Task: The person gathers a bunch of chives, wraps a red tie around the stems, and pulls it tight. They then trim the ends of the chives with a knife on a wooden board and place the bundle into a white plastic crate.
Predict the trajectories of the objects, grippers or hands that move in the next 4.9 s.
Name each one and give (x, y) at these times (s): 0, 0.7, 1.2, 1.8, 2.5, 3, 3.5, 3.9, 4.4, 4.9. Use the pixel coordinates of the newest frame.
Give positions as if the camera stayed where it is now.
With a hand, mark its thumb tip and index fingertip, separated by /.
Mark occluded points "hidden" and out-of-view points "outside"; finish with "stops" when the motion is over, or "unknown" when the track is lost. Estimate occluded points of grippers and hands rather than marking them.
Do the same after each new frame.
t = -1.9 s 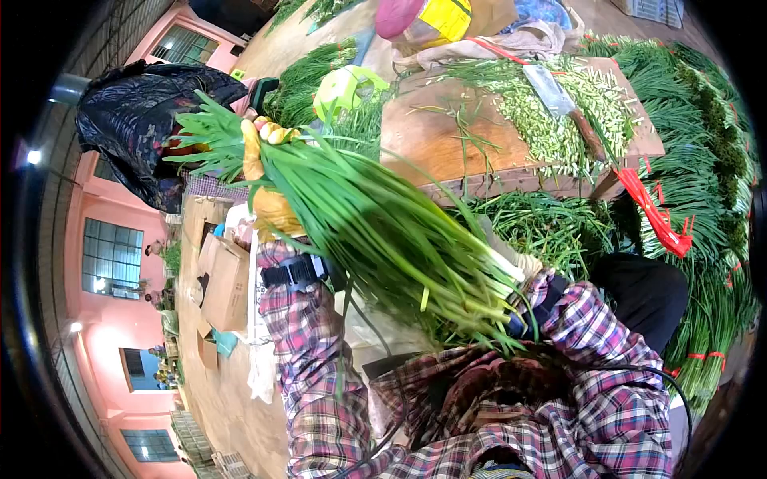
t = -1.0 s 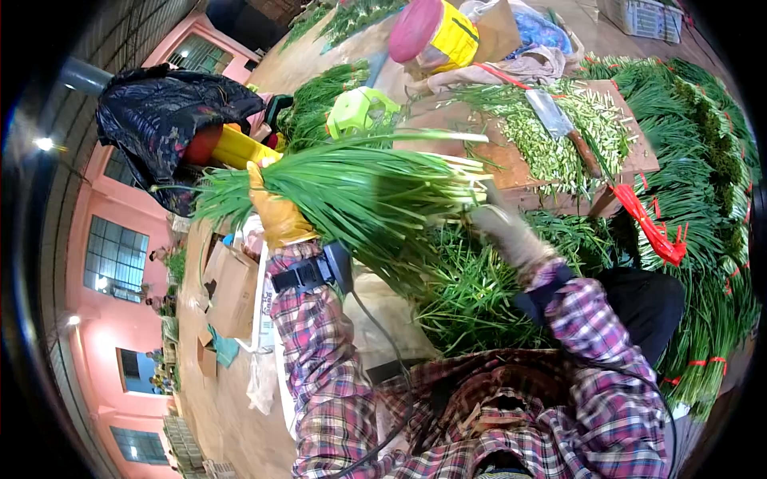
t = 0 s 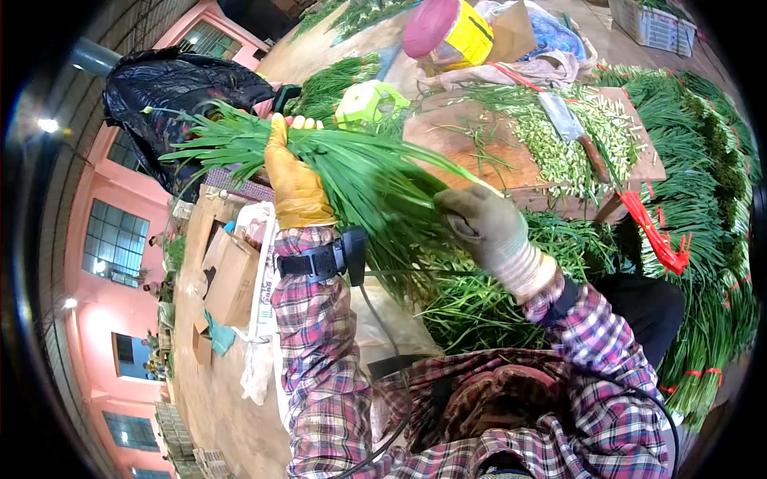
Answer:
bunch of green chives: (354, 177) (351, 168) (334, 180) (362, 175) (353, 155) (343, 136) (351, 110) (370, 109) (372, 105) (374, 115)
left hand: (271, 114)/(289, 118) (260, 106)/(277, 108) (227, 134)/(243, 126) (256, 112)/(273, 115) (245, 101)/(260, 103) (248, 85)/(272, 83) (251, 58)/(269, 57) (254, 67)/(273, 68) (260, 76)/(281, 76) (263, 70)/(285, 71)
right hand: (448, 214)/(449, 203) (489, 284)/(494, 269) (515, 283)/(507, 278) (441, 209)/(420, 209) (517, 248)/(518, 218) (511, 281)/(510, 274) (475, 249)/(471, 241) (461, 228)/(471, 192) (482, 288)/(475, 261) (488, 308)/(478, 280)

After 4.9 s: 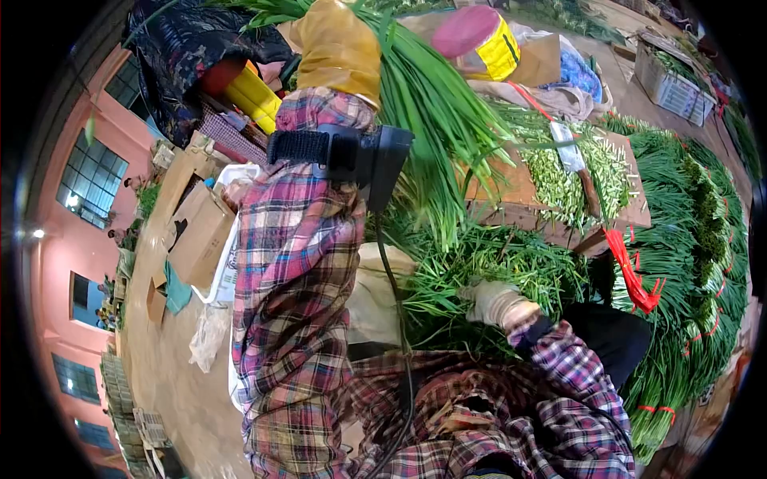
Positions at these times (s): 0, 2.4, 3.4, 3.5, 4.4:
bunch of green chives: (413, 96) (365, 256) (369, 294) (367, 297) (373, 299)
left hand: (322, 19)/(339, 27) (257, 242)/(280, 234) (305, 324)/(319, 312) (304, 322)/(320, 310) (305, 316)/(323, 304)
right hand: (468, 309)/(462, 281) (510, 241)/(506, 239) (450, 267)/(447, 264) (479, 240)/(478, 234) (553, 250)/(555, 243)

